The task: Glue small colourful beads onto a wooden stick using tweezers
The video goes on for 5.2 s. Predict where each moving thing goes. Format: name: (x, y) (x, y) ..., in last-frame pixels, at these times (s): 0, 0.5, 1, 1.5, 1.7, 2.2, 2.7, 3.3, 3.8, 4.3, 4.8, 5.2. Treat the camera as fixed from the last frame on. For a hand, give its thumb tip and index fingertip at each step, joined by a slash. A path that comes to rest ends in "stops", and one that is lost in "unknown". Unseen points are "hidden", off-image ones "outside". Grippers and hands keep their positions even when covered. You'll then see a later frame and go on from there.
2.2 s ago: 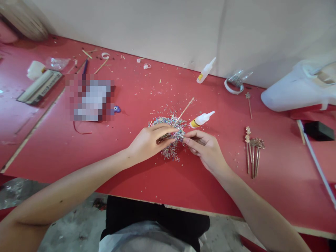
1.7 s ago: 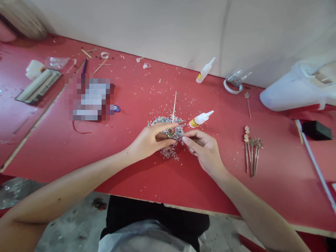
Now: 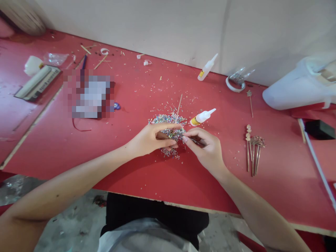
right hand: (184, 137)/(183, 137) (184, 138)/(183, 139) (184, 140)/(183, 141) (184, 141)/(183, 140) (185, 141)/(183, 140) (186, 143)/(182, 142) (185, 144)/(182, 142) (185, 144)/(181, 142) (183, 143)/(180, 142) (181, 143)/(181, 142) stops

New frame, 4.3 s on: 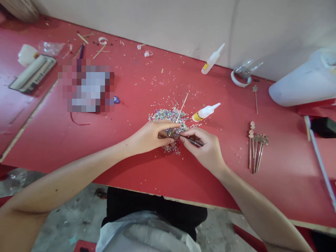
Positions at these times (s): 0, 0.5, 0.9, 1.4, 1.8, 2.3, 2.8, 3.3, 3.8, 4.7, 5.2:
long hairpin stick with ornamental head: (179, 115) (179, 114) (174, 114) (159, 118) (158, 119) (158, 120) (158, 120) stops
metal tweezers: (191, 140) (191, 140) (193, 137) (194, 137) (193, 139) (193, 139) (194, 140) (193, 139) (197, 136) (192, 140) (191, 140)
left hand: (174, 141)/(182, 127) (175, 141)/(182, 127) (177, 141)/(181, 125) (179, 138)/(179, 128) (179, 141)/(180, 129) (177, 138)/(180, 130) (177, 135)/(180, 130) (176, 133)/(179, 129) (177, 130)/(179, 127) (178, 134)/(179, 128) (179, 134)/(178, 128)
right hand: (182, 138)/(182, 138) (183, 138)/(183, 138) (183, 136)/(184, 137) (184, 136)/(185, 137) (182, 137)/(184, 139) (183, 137)/(184, 139) (184, 138)/(184, 138) (186, 139)/(181, 137) (192, 137)/(190, 134) (188, 140)/(184, 138) (186, 139)/(185, 138)

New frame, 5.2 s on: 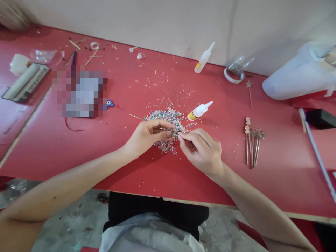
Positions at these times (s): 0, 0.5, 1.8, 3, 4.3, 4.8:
long hairpin stick with ornamental head: (152, 124) (152, 124) (152, 123) (152, 123) (149, 118) (148, 117)
metal tweezers: (187, 139) (186, 139) (186, 140) (186, 140) (188, 129) (199, 127)
left hand: (174, 134)/(173, 128) (173, 133)/(173, 127) (173, 131)/(173, 128) (173, 131)/(174, 127) (168, 129)/(170, 126) (165, 130)/(168, 124)
right hand: (182, 139)/(180, 137) (182, 138)/(181, 137) (182, 139)/(180, 138) (183, 139)/(180, 138) (186, 132)/(185, 132) (192, 125)/(189, 125)

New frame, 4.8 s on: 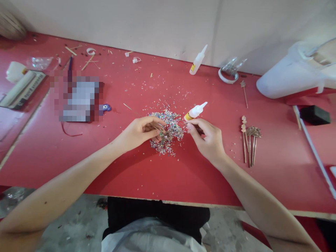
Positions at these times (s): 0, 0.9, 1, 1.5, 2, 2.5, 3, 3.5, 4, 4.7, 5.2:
long hairpin stick with ornamental head: (144, 120) (141, 105) (143, 104) (150, 108) (149, 109) (158, 119) (160, 121) (160, 116) (159, 112) stops
metal tweezers: (196, 128) (183, 139) stops
white glue bottle with yellow label: (195, 112) (195, 112) (195, 112) (199, 111) (195, 123) (193, 127) (190, 128) (190, 129) (189, 130) (190, 130) (189, 135)
left hand: (162, 131)/(164, 126) (157, 119)/(160, 115) (156, 119)/(160, 115) (163, 127)/(164, 127) (165, 138)/(164, 120) (168, 148)/(172, 131) (170, 139)/(171, 141) (166, 136)/(167, 139) (165, 134)/(166, 135) (164, 136)/(167, 140) (159, 134)/(161, 139)
right hand: (189, 126)/(185, 126) (180, 138)/(181, 140) (192, 128)/(194, 136) (189, 118)/(195, 112) (199, 124)/(194, 118) (210, 111)/(191, 126) (197, 121)/(186, 125) (195, 125)/(187, 125) (193, 127)/(186, 126) (193, 128)/(186, 127) (189, 139)/(188, 130)

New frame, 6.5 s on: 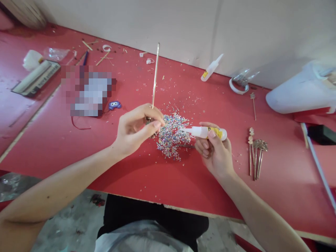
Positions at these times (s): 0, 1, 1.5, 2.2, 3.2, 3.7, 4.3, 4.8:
long hairpin stick with ornamental head: (154, 87) (179, 117) (170, 112) (174, 117) (169, 110) (173, 107) (171, 95) (173, 97)
white glue bottle with yellow label: (206, 132) (191, 143) (195, 139) (206, 134) (213, 144) (207, 143) (212, 139) (211, 139)
left hand: (160, 121)/(162, 126) (173, 138)/(174, 141) (169, 130)/(170, 134) (172, 137)/(171, 138) (175, 132)/(176, 131) (179, 139)/(171, 134) (169, 123)/(167, 126) (170, 123)/(170, 122)
right hand: (208, 131)/(202, 126) (186, 146)/(188, 137) (192, 141)/(193, 135) (212, 132)/(204, 130) (218, 156)/(211, 139) (217, 152)/(207, 140) (224, 145)/(211, 134) (224, 144)/(215, 136)

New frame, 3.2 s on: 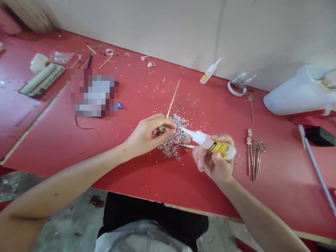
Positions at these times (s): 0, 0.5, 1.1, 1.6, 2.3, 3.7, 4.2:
long hairpin stick with ornamental head: (169, 111) (173, 108) (171, 97) (173, 98) (187, 108) (123, 61) (125, 58)
white glue bottle with yellow label: (211, 143) (206, 142) (210, 138) (209, 138) (204, 139) (209, 135) (210, 137)
left hand: (175, 132)/(176, 131) (178, 139)/(171, 134) (169, 123)/(168, 126) (171, 123)/(170, 122) (179, 145)/(184, 131) (137, 87)/(138, 88) (148, 98)/(147, 86)
right hand: (216, 154)/(209, 138) (215, 150)/(206, 139) (221, 143)/(209, 133) (221, 142)/(213, 135) (216, 142)/(208, 134) (220, 138)/(207, 126) (229, 136)/(211, 130)

